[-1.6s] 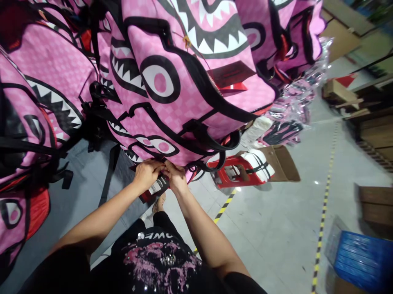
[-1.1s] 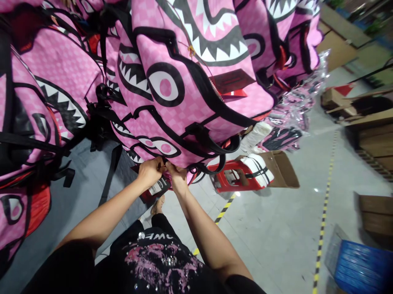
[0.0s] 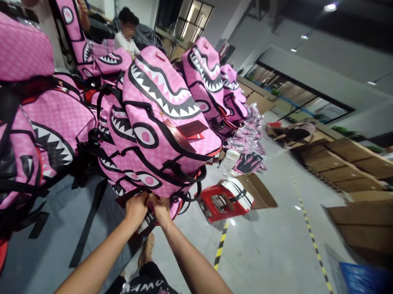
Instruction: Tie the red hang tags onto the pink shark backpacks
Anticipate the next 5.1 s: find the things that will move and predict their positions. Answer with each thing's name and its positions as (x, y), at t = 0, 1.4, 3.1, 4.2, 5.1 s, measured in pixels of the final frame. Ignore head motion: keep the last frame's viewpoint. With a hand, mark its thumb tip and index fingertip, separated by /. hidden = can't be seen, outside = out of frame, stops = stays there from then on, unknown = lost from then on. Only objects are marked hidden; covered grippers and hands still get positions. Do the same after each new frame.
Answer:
red hang tag: (146, 224) (148, 223) (135, 224) (132, 226) (132, 226)
red hang tag: (192, 130) (192, 130) (192, 130) (246, 242) hidden
left hand: (147, 197)/(148, 199) (150, 200)/(154, 199) (145, 204)/(150, 197) (184, 153)/(183, 146) (154, 209)/(159, 203)
right hand: (152, 193)/(150, 197) (154, 193)/(152, 195) (158, 192)/(156, 187) (247, 215)/(239, 214) (175, 205)/(174, 200)

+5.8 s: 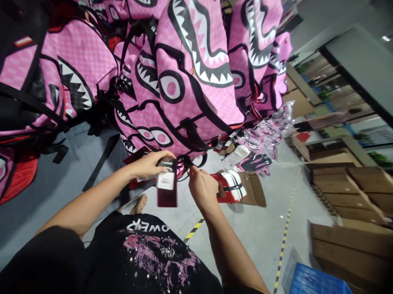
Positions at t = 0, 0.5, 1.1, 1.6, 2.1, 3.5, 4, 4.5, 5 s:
red hang tag: (167, 183) (168, 173) hidden hidden hidden (171, 175) hidden hidden hidden
left hand: (167, 170)/(176, 159) (172, 160)/(176, 158) (175, 162)/(177, 164) (172, 166)/(174, 168) (168, 166)/(169, 167) (177, 171)/(182, 171) unknown
right hand: (194, 174)/(190, 175) (188, 171)/(191, 176) (185, 165)/(183, 165) (179, 163)/(178, 166) (177, 164)/(176, 167) (182, 168)/(180, 169) (149, 166)/(146, 153) (183, 167)/(179, 165) (184, 163)/(182, 165)

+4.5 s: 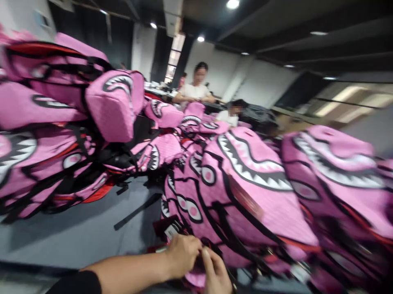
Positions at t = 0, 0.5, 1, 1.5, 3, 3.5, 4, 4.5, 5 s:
red hang tag: (247, 201) (247, 201) (247, 201) (247, 201) outside outside (172, 242) (175, 218) (170, 209)
left hand: (195, 255)/(198, 256) (194, 245)/(197, 253) (196, 246)/(199, 253) (196, 245)/(199, 250) outside outside (187, 227)/(182, 231) (186, 202)/(188, 202) (179, 190)/(182, 189)
right hand: (204, 255)/(203, 254) (206, 249)/(204, 252) (205, 247)/(203, 250) (205, 245)/(204, 248) unknown

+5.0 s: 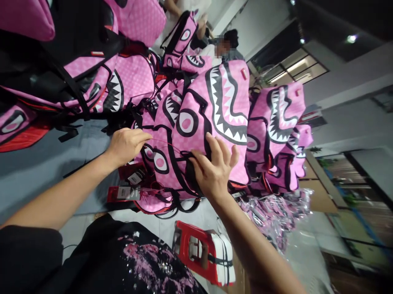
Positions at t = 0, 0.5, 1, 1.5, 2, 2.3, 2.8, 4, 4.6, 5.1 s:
red hang tag: (134, 160) (140, 159) (151, 166) (159, 175) (171, 180) (172, 178) (169, 181) (170, 182) (174, 180) (176, 182)
left hand: (146, 139)/(150, 138) (157, 140)/(165, 142) (176, 154)/(179, 157) (176, 157)/(176, 154) (178, 166)/(186, 170) (184, 168)/(186, 170) (188, 170)/(186, 171) (178, 168)/(181, 173) (180, 166)/(183, 170) (183, 170)/(190, 171)
right hand: (193, 157)/(192, 154) (194, 157)/(193, 156) (196, 162)/(192, 163) (194, 171)/(194, 183) (198, 158)/(195, 164) (199, 163)/(196, 167) (199, 163)/(197, 165) (187, 166)/(186, 169) (191, 166)/(190, 168) (195, 170)/(194, 171)

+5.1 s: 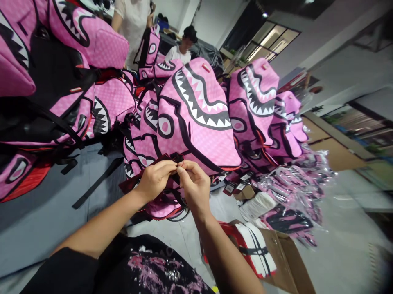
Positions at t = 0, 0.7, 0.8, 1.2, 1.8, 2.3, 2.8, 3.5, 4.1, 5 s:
red hang tag: (172, 183) (176, 178) (175, 177) (171, 176) (167, 175) (167, 176) (168, 179) (168, 182) (171, 180) (173, 181)
left hand: (171, 170)/(178, 170) (182, 163)/(181, 165) (180, 163)/(181, 164) (176, 162)/(177, 165) (173, 164)/(177, 167) (173, 162)/(171, 166) (172, 164)/(173, 166) stops
right hand: (179, 167)/(180, 168) (188, 158)/(187, 160) (185, 157)/(184, 158) (179, 156)/(180, 158) (175, 160)/(175, 162) (175, 159)/(174, 162) (175, 160)/(175, 164) (176, 162)/(176, 165) (178, 163)/(178, 167) (179, 165)/(179, 169)

